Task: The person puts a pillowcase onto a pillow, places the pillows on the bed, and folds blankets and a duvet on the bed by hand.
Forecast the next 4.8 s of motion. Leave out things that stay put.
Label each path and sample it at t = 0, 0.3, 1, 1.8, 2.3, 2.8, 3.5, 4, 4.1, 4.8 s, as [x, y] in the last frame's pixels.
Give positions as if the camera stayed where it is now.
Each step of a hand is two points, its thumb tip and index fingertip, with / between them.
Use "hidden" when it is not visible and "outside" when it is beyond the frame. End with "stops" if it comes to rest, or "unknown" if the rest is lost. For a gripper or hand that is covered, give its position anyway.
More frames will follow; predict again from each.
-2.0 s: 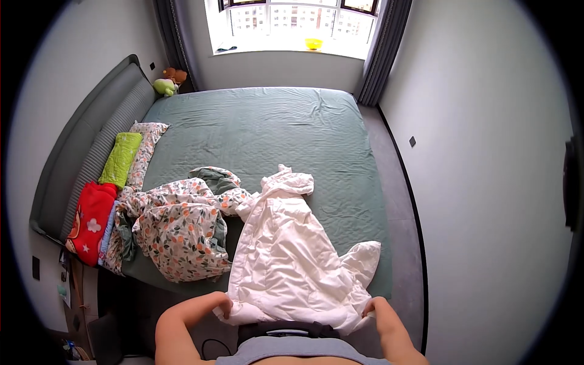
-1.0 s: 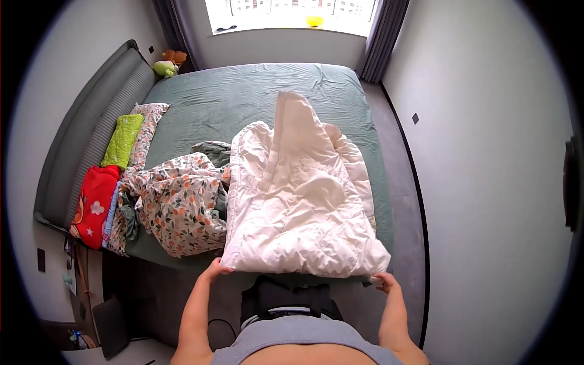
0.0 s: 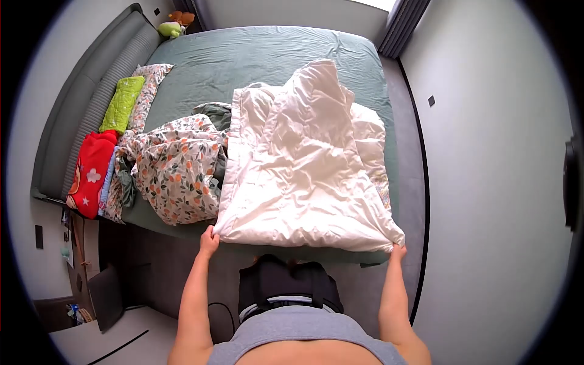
white quilted duvet: [306, 173] [302, 183] [300, 171] [307, 168] [317, 165] [319, 164] [332, 163] [328, 166] [330, 160] [313, 165]
left hand: [215, 234]/[214, 231] [230, 260]/[229, 256] [272, 193]/[267, 191] [261, 193]/[260, 198] [266, 188]/[267, 187] [285, 175]/[281, 179] [346, 197]/[348, 192] [327, 179]/[319, 177] [314, 163]/[311, 164] [284, 165]/[275, 164]
right hand: [394, 241]/[398, 240] [373, 263]/[378, 263] [344, 201]/[352, 196] [306, 183]/[314, 177] [384, 195]/[388, 195] [352, 186]/[352, 184] [358, 185]/[365, 178] [378, 193]/[375, 191] [385, 189]/[379, 184] [338, 189]/[342, 177]

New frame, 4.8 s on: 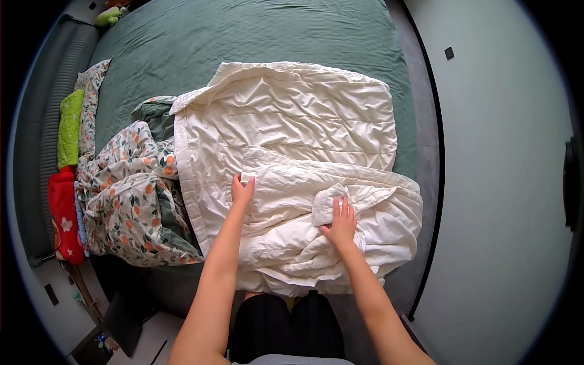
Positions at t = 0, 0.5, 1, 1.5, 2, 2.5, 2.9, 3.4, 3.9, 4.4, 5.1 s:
white quilted duvet: [294, 178] [284, 178] [264, 183] [262, 176] [262, 170] [272, 169] [282, 169] [298, 208] [295, 219] [296, 230] [290, 240]
left hand: [252, 179]/[241, 177] [244, 178]/[252, 181] [248, 197]/[254, 189] [243, 184]/[249, 180] [199, 157]/[184, 151] [245, 194]/[247, 189] [226, 176]/[219, 166] [252, 267]/[247, 256] [261, 230]/[249, 221] [236, 216]/[229, 218] [253, 240]/[255, 231]
right hand: [331, 220]/[338, 202] [304, 197]/[299, 203] [278, 180]/[268, 184] [277, 174]/[280, 169] [258, 177]/[259, 169] [265, 195]/[264, 186] [280, 193]/[281, 186] [278, 233]/[280, 223] [274, 263]/[271, 254] [303, 264]/[289, 261] [285, 260]/[274, 251]

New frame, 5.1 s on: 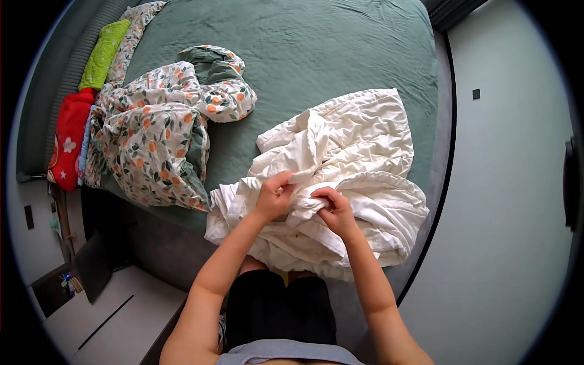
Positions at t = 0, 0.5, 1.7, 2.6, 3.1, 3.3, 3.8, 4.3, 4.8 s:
left hand: [292, 184]/[296, 175] [258, 152]/[259, 149] [273, 158]/[267, 149] [276, 198]/[294, 188] [286, 198]/[284, 184] [258, 200]/[257, 192] [193, 184]/[190, 175] [209, 178]/[205, 172] [247, 180]/[243, 161]
right hand: [318, 208]/[314, 195] [326, 207]/[323, 195] [318, 218]/[317, 209] [312, 206]/[306, 197] [291, 206]/[293, 177] [309, 208]/[306, 183] [369, 204]/[375, 189] [365, 189]/[368, 184] [389, 182]/[408, 173]

